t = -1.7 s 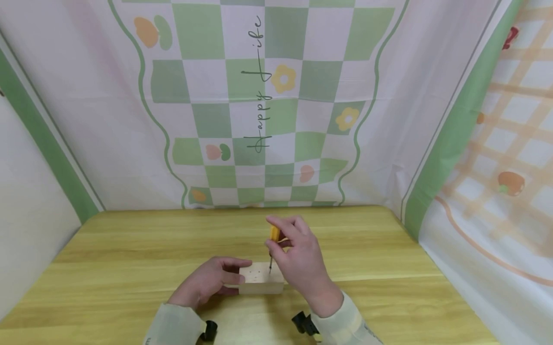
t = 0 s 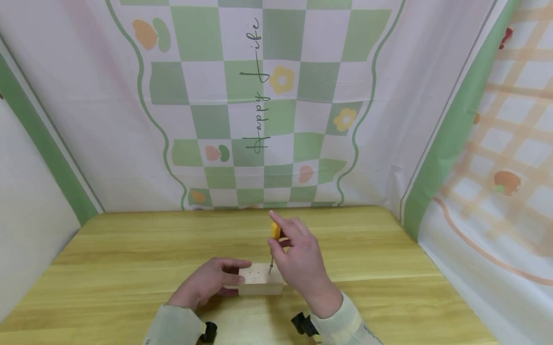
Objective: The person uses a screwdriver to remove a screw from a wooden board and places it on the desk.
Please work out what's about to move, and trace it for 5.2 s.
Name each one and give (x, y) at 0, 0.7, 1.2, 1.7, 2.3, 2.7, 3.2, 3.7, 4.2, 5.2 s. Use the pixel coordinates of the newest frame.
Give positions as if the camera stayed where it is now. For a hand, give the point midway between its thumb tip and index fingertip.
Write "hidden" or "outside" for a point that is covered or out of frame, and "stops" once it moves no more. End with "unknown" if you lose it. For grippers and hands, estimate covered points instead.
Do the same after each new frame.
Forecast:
yellow-handled screwdriver: (275, 241) (275, 241) (281, 236) (326, 236) (343, 273) (339, 277) stops
left hand: (261, 273) (261, 272) (261, 272) (261, 273) (261, 273) (261, 273) (261, 272) (261, 273) (261, 272) (257, 257)
right hand: (280, 227) (282, 224) (291, 220) (338, 217) (346, 254) (343, 258) (349, 255) (321, 237) (289, 267) (287, 272)

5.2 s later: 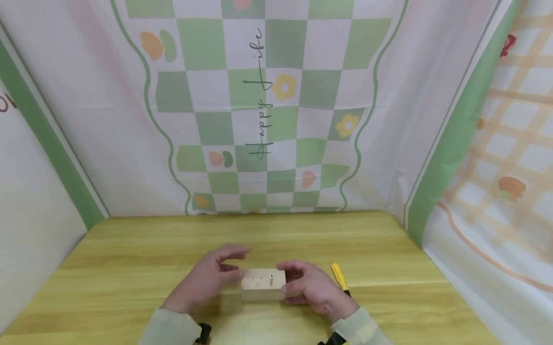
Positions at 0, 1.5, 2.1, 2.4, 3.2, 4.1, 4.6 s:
small metal screw: (271, 279) (272, 278) (269, 273) (247, 273) (201, 305) hidden hidden
left hand: (260, 262) (287, 269) (280, 261) (258, 262) (213, 295) (216, 299) (216, 300)

